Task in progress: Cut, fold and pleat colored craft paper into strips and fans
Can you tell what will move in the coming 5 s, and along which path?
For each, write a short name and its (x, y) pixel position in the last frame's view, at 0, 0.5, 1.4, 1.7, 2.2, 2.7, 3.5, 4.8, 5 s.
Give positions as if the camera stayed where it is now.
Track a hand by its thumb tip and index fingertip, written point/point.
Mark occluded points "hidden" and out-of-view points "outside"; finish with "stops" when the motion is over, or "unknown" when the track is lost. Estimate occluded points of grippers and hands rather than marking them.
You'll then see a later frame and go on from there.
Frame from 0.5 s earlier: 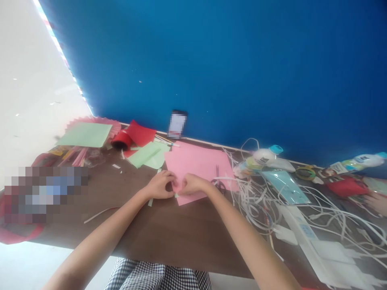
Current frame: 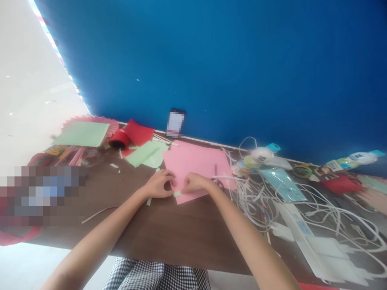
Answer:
light green paper strip: (178, 194) (179, 193) (184, 192) (185, 191) (185, 192) (189, 191) (193, 189) (197, 191) (199, 191)
left hand: (171, 191)/(173, 187) (178, 193)/(174, 186) (177, 193)/(174, 187) (177, 193)/(174, 186) (177, 192)/(174, 186) (173, 192)/(187, 195) (169, 193)/(187, 193) (165, 174)/(160, 168) (166, 175)/(159, 174)
right hand: (184, 193)/(192, 190) (184, 193)/(191, 191) (193, 191)/(197, 189) (194, 189)/(196, 189) (194, 190)/(198, 191) (196, 190)/(199, 191) (199, 188)/(205, 190) (188, 199)/(182, 188) (192, 194)/(187, 192)

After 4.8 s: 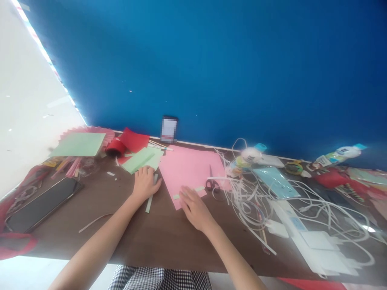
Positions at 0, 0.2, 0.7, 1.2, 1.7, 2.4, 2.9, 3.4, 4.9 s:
light green paper strip: (189, 193) (191, 193) (203, 189) stops
light green paper strip: (151, 199) (151, 199) (147, 209) (167, 202) (183, 189) (186, 174) (174, 185) (174, 185) (172, 187)
left hand: (160, 179)/(156, 172) (161, 180)/(155, 179) (159, 180)/(162, 179) (155, 176)/(161, 174) (164, 181)/(167, 178) (171, 196)/(171, 201) (167, 186)/(170, 189) (167, 189)/(171, 191) (168, 187)/(169, 193)
right hand: (182, 201)/(177, 191) (187, 196)/(182, 195) (170, 188)/(163, 182) (163, 198)/(163, 185) (180, 179)/(182, 170) (180, 179)/(189, 169) (175, 186)/(170, 186) (174, 186)/(170, 187) (173, 188)/(168, 183)

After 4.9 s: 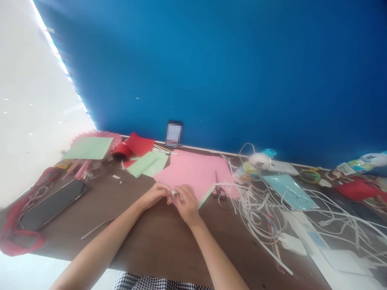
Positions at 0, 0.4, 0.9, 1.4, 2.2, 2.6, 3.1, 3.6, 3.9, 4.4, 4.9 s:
small pink paper sheet: (184, 184) (185, 186) (192, 202) (191, 202) (191, 202) (191, 202) (190, 200) (191, 202) (190, 198) (178, 186) (175, 184)
light green paper strip: (206, 197) (206, 197) (206, 197) (206, 197) (206, 197) (206, 197) (206, 197) (197, 229) (197, 222) (182, 203) (179, 201)
light green paper strip: (175, 193) (193, 193) (182, 172) (176, 172) (175, 172) (175, 172) (174, 172) (183, 175) (185, 175) (180, 166) (177, 163)
left hand: (171, 192)/(173, 198) (175, 199)/(181, 185) (178, 202)/(180, 190) (178, 202)/(180, 190) (178, 202)/(179, 190) (177, 197)/(173, 184) (171, 186)/(171, 178) (174, 174)/(179, 178) (174, 173)/(178, 177) (166, 162)/(169, 170) (163, 161)/(164, 168)
right hand: (176, 194)/(171, 188) (199, 180)/(198, 175) (175, 176)/(177, 178) (175, 174)/(180, 173) (173, 175)/(179, 172) (174, 175)/(178, 171) (175, 175)/(180, 171) (175, 175)/(175, 177) (179, 175)/(179, 168) (192, 166)/(194, 171) (191, 162)/(190, 166)

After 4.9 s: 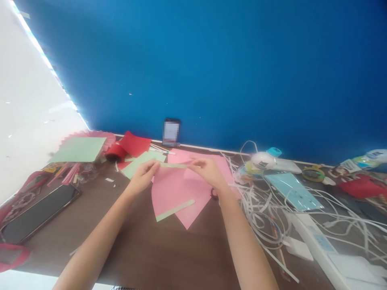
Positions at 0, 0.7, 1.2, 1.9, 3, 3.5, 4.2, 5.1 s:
small pink paper sheet: (172, 188) (173, 187) (172, 186) (172, 187) (173, 183) (174, 178) (178, 179) (180, 172)
light green paper strip: (175, 210) (175, 210) (175, 209) (174, 210) (175, 200) (174, 192) (176, 195) (199, 189)
light green paper strip: (174, 165) (174, 164) (174, 163) (173, 163) (182, 164) (184, 161) (182, 164) (172, 148)
left hand: (159, 164)/(159, 171) (158, 163)/(159, 170) (158, 163)/(160, 168) (158, 164)/(159, 169) (173, 165)/(175, 168) (168, 163)/(170, 166) (171, 164)/(169, 167) (167, 153)/(168, 154)
right hand: (189, 164)/(188, 168) (189, 163)/(189, 166) (188, 162)/(189, 165) (186, 160)/(188, 164) (194, 165)/(191, 164) (202, 159)/(201, 159) (191, 164)/(192, 164) (229, 146)/(218, 144)

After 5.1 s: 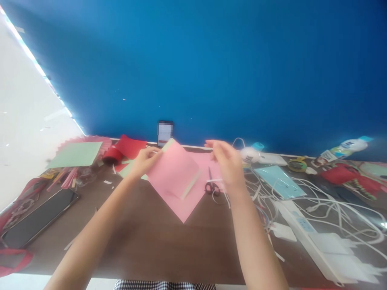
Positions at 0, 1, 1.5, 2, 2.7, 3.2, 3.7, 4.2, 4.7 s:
small pink paper sheet: (174, 169) (174, 175) (173, 175) (177, 174) (175, 175) (176, 176) (177, 178) stops
light green paper strip: (192, 184) (192, 172) (194, 177) (196, 187) (184, 194) (184, 194) (180, 198) stops
light green paper strip: (166, 147) (152, 180) hidden hidden hidden (171, 156) (172, 157) stops
light green paper piece: (129, 170) (129, 170) (129, 170) (129, 170) (129, 170) (129, 170) (129, 170) (134, 163) (158, 162)
left hand: (161, 152)/(162, 154) (154, 171)/(157, 169) (155, 165)/(157, 161) (176, 180)/(171, 172) (173, 189)/(171, 176) (175, 193)/(173, 177) (166, 181)/(162, 171) (138, 173)/(142, 165) (152, 177)/(162, 174)
right hand: (214, 143)/(206, 142) (183, 192)/(179, 183) (194, 190)/(188, 189) unknown

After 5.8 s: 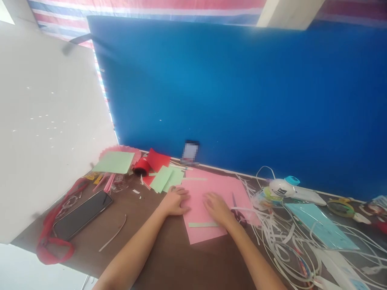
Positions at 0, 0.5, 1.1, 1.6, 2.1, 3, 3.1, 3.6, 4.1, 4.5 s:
small pink paper sheet: (199, 201) (199, 201) (199, 201) (199, 201) (199, 201) (199, 201) (199, 201) (201, 204) (206, 221) (204, 220)
light green paper strip: (204, 225) (204, 225) (204, 225) (204, 225) (204, 225) (204, 225) (204, 225) (202, 227) (213, 256) (215, 252)
light green paper strip: (195, 179) (195, 179) (195, 179) (195, 179) (195, 179) (195, 179) (195, 179) (195, 181) (195, 193) (193, 192)
white pen: (186, 168) (183, 167) (200, 190) (195, 186) (212, 201) (265, 200) (255, 205) (210, 219) (224, 242) (202, 207)
left hand: (189, 210)/(191, 198) (190, 209)/(190, 198) (187, 198)/(189, 193) (187, 197)/(189, 194) (194, 204)/(193, 204) (181, 192)/(184, 189) (180, 193)/(183, 186) (192, 215)/(189, 195) stops
right hand: (205, 199)/(200, 196) (188, 169)/(183, 168) (195, 192)/(194, 193) (210, 194)/(206, 194) (195, 197)/(196, 205) (246, 192)/(249, 200) (237, 195)/(240, 204) (202, 206)/(198, 201) (210, 225)/(202, 218) (197, 198)/(194, 192)

